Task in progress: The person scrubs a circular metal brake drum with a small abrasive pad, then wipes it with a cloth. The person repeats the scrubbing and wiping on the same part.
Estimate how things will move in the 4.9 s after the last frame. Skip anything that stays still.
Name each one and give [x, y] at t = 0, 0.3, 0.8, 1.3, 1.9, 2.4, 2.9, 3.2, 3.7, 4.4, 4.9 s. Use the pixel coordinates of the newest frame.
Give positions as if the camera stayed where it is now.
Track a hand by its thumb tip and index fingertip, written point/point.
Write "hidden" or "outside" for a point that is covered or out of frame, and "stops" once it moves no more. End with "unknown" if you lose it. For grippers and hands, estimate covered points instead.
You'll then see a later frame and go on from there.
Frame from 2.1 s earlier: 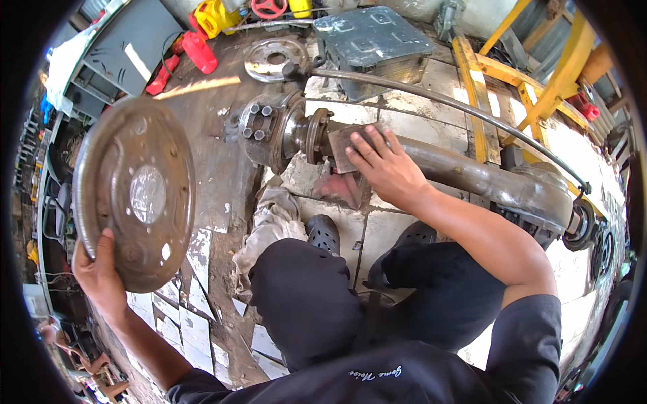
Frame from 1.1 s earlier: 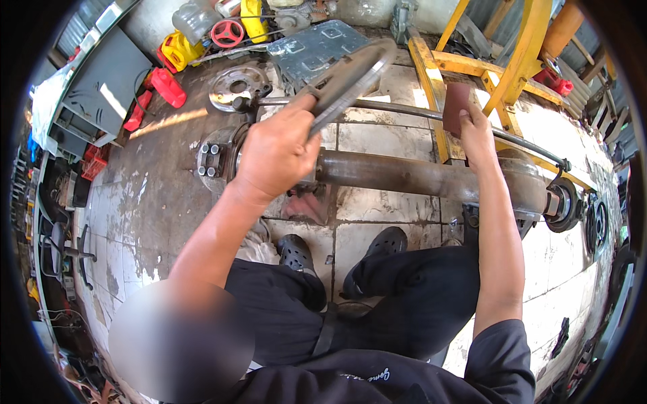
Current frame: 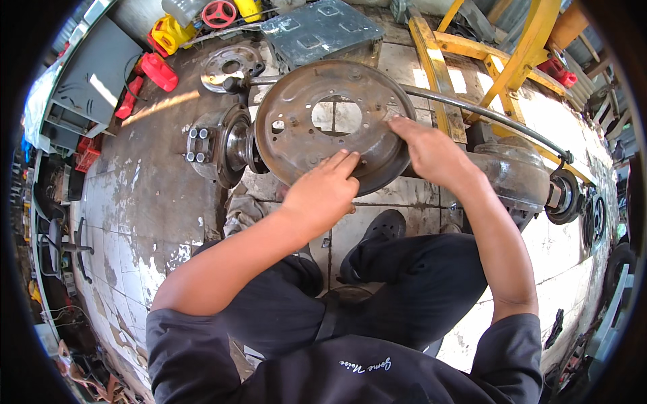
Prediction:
small brown abrasive pad: [394, 125] [386, 124] [395, 126] [373, 139] [363, 137] [380, 139] [380, 136] [385, 145] [378, 140] [381, 141] [369, 134]
left hand: [352, 195]/[341, 186] [308, 107]/[294, 102] [278, 106]/[264, 95] [275, 102]/[261, 97] stops
right hand: [414, 142]/[394, 121] [405, 158]/[388, 122] [413, 161]/[386, 129] [408, 156]/[374, 126] [402, 165]/[363, 137] [414, 167]/[374, 142] [418, 174]/[375, 138] [418, 182]/[381, 148] [411, 186]/[375, 148] [412, 179]/[372, 145] [402, 180]/[364, 144]

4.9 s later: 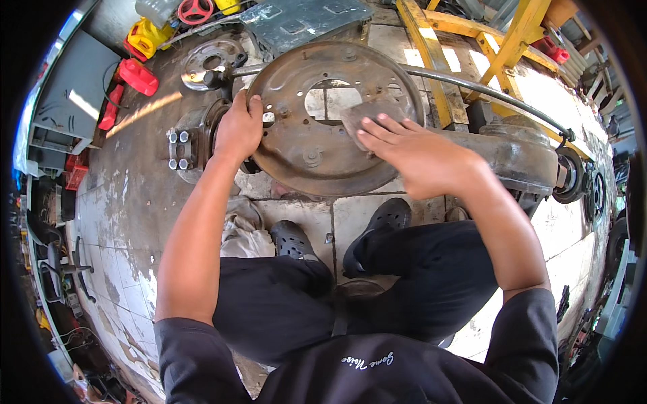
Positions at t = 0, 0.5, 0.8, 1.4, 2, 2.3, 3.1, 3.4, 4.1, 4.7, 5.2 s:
small brown abrasive pad: [368, 121] [362, 119] [361, 119] [358, 120] [350, 130] [348, 131] [346, 125] [344, 135] [349, 136] [349, 132] [348, 128]
right hand: [408, 170]/[364, 132] [409, 164]/[358, 133] [409, 161]/[356, 134] [402, 154]/[355, 134] [345, 195]/[344, 136] [341, 191]/[343, 139] [340, 187]/[343, 140] [344, 175]/[341, 130] [348, 191]/[347, 139] [338, 194]/[348, 137] [333, 189]/[351, 138]

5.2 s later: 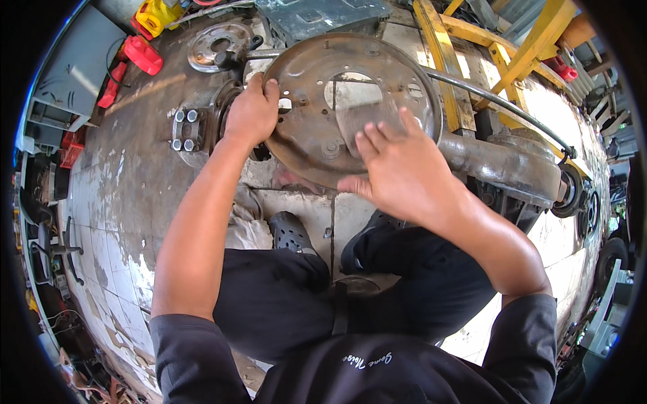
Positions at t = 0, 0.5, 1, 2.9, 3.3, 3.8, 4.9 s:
small brown abrasive pad: [366, 124] [365, 118] [365, 119] [359, 126] [364, 119] [371, 118] [374, 114]
right hand: [347, 184]/[367, 134] [345, 184]/[362, 133] [349, 181]/[363, 130] [352, 186]/[355, 132] [349, 188]/[361, 132] [346, 181]/[367, 128] [358, 166]/[384, 144]

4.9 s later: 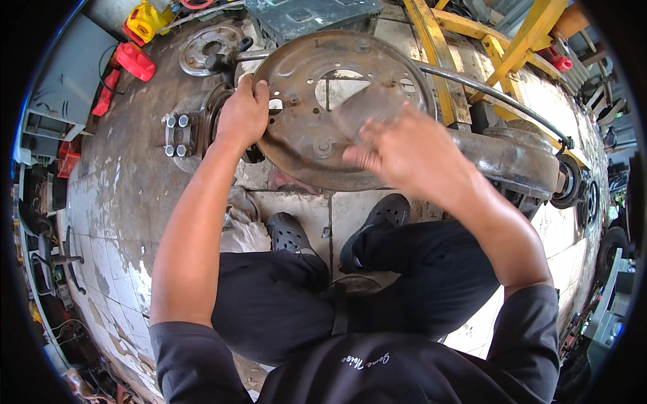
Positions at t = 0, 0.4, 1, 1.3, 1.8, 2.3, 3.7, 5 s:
small brown abrasive pad: [365, 111] [373, 110] [393, 106] [397, 105] [402, 107] [384, 120] [387, 109] hidden
right hand: [350, 164]/[376, 141] [372, 154]/[374, 115] [373, 150]/[385, 104] [379, 146]/[389, 107] [375, 153]/[386, 107] [374, 152]/[384, 110] [374, 143]/[381, 107] unknown

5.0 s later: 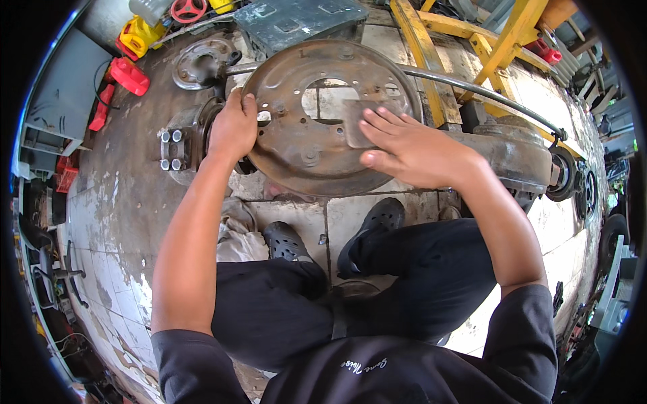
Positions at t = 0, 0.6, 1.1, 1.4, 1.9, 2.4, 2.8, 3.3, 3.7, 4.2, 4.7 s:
small brown abrasive pad: hidden hidden hidden [382, 115] [381, 128] [372, 115] [387, 128] [381, 135] [387, 148] [380, 135] [392, 149]

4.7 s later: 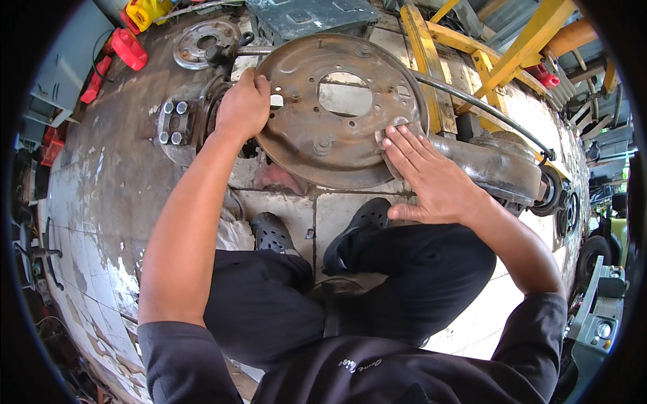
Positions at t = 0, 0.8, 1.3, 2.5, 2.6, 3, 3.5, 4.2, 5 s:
small brown abrasive pad: [397, 147] [396, 146] [396, 146] [390, 133] [392, 145] [396, 137] [402, 126] [410, 130] [409, 129]

